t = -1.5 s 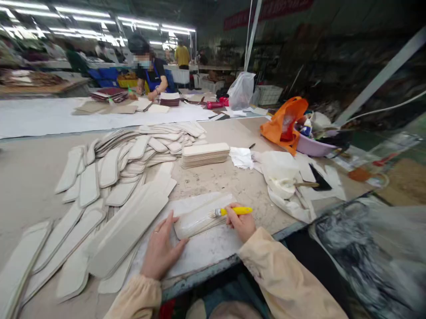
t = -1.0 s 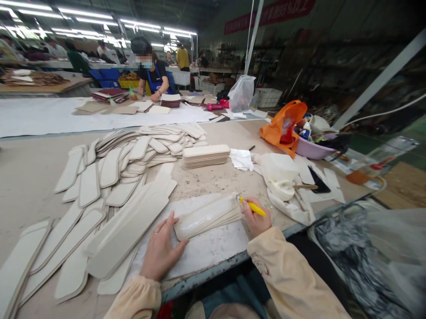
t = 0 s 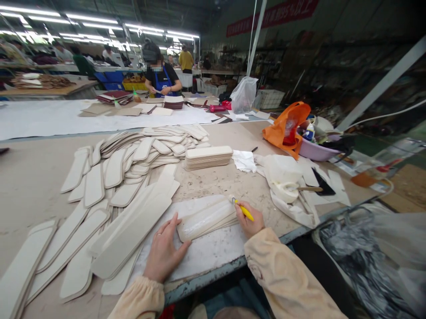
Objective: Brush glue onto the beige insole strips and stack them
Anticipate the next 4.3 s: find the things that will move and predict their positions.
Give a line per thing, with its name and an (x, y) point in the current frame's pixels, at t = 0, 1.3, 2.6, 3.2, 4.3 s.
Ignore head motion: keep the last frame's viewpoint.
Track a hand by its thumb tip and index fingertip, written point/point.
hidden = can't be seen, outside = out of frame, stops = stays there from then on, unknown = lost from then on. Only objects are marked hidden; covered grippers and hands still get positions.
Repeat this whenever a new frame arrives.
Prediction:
yellow-handled glue brush: (243, 209) (286, 206) (260, 221) (256, 205) (243, 202)
cream insole cover strip: (134, 229) (134, 229) (233, 249) (217, 222) (208, 218)
left hand: (186, 239)/(179, 214) (177, 240)/(173, 219) (209, 257)/(213, 256) (186, 237)/(179, 229) (188, 223)/(176, 220)
right hand: (238, 207)/(236, 205) (279, 200)/(275, 197) (248, 226)/(251, 223) (244, 205)/(249, 203) (235, 205)/(236, 202)

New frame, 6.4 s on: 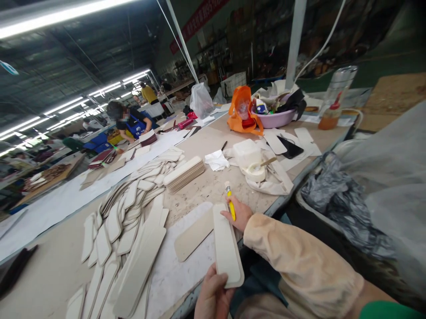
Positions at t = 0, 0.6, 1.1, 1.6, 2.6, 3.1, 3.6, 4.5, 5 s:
cream insole cover strip: (226, 245) (220, 250) (227, 244) (223, 240) (237, 241) (228, 246) (226, 244) (160, 301) outside
left hand: (226, 274)/(225, 261) (229, 258)/(230, 249) (233, 258)/(232, 254) (238, 263)/(245, 260) (242, 271)/(247, 268) (236, 272)/(244, 266) (236, 270)/(243, 261) (219, 261)/(227, 252) outside
right hand: (223, 212)/(226, 203) (218, 216)/(227, 207) (217, 210)/(226, 204) (219, 207)/(228, 203) (220, 203)/(229, 198) stops

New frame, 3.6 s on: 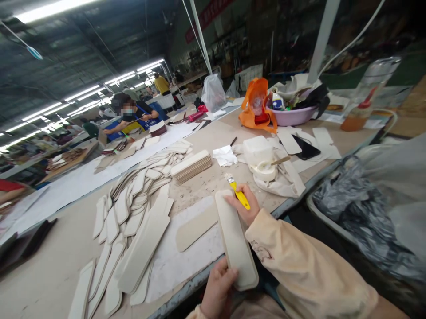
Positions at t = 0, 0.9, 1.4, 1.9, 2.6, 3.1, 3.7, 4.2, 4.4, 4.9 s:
yellow-handled glue brush: (239, 194) hidden hidden (237, 206) (210, 222) (191, 228) (229, 199) (192, 230) (203, 220) (228, 200)
cream insole cover strip: (236, 239) (163, 285) outside outside (40, 304) stops
left hand: (238, 266)/(245, 258) (221, 255)/(229, 247) outside/(100, 308) outside (185, 248)/(174, 228) (186, 246)/(167, 227) (185, 246)/(170, 227) (186, 247)/(171, 227) (186, 246)/(174, 227) (186, 246)/(175, 227)

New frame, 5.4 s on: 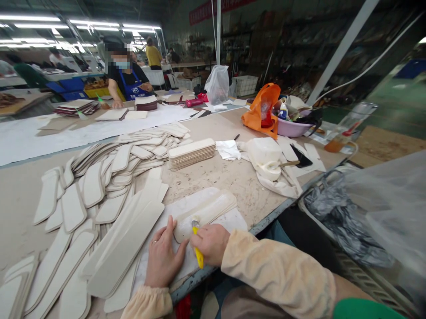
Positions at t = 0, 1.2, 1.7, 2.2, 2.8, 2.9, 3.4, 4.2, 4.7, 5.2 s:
yellow-handled glue brush: (197, 244) (244, 195) (213, 230) (219, 228) (201, 225) (206, 222) (209, 214) (221, 205) (229, 215) (255, 199)
left hand: (184, 239)/(171, 216) (185, 238)/(171, 215) (186, 239)/(170, 215) (186, 238)/(171, 215) (186, 241)/(170, 216) (186, 241)/(170, 216) (187, 242)/(170, 216) (186, 239)/(171, 215) (185, 240)/(173, 216) (144, 241)/(129, 231)
right hand: (193, 250)/(195, 245) (238, 192)/(236, 197) (207, 232)/(204, 230) (213, 227)/(211, 225) (197, 222)/(197, 229) (201, 219)/(201, 225) (201, 214)/(202, 220) (216, 203)/(215, 208) (224, 214)/(220, 215) (250, 198)/(246, 197)

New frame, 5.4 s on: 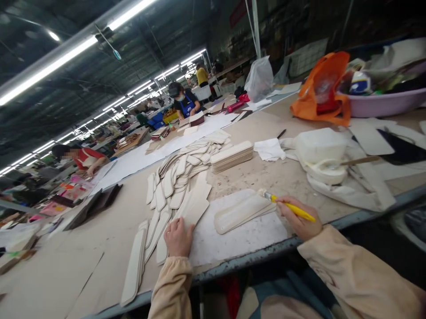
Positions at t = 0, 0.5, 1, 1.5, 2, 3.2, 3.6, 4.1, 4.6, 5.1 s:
yellow-handled glue brush: (288, 206) (292, 202) (280, 210) (270, 186) (266, 186) (269, 193) (269, 192) (271, 177) (278, 178) (281, 177)
cream insole cover strip: (191, 215) (188, 218) (251, 245) (237, 208) (236, 207) (243, 207) (244, 207) (248, 200) (288, 214) (288, 215)
left hand: (190, 224)/(184, 218) (182, 224)/(182, 226) (242, 249)/(242, 252) (217, 219)/(213, 216) (220, 219)/(214, 218) (221, 219)/(217, 218) (221, 218)/(217, 217) (225, 215)/(220, 204) (261, 226)/(263, 227) (271, 246)/(281, 250)
right hand: (281, 204)/(276, 203) (285, 202)/(280, 198) (267, 215)/(276, 215) (259, 189)/(266, 189) (258, 189)/(263, 190) (262, 199)/(264, 195) (263, 198)/(264, 193) (258, 189)/(267, 181) (265, 186)/(272, 181) (268, 183)/(276, 177)

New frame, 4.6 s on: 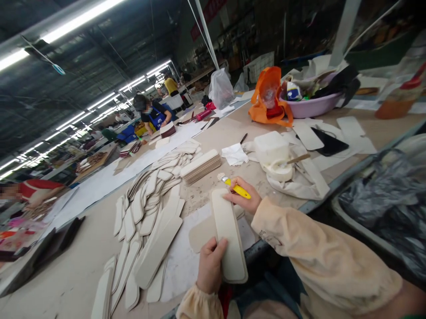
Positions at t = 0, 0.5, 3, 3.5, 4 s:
yellow-handled glue brush: (236, 188) (240, 185) hidden (237, 200) (238, 197)
cream insole cover strip: (228, 235) (233, 232) hidden (233, 247) (238, 249)
left hand: (227, 240)/(230, 239) (238, 258)/(249, 259) unknown

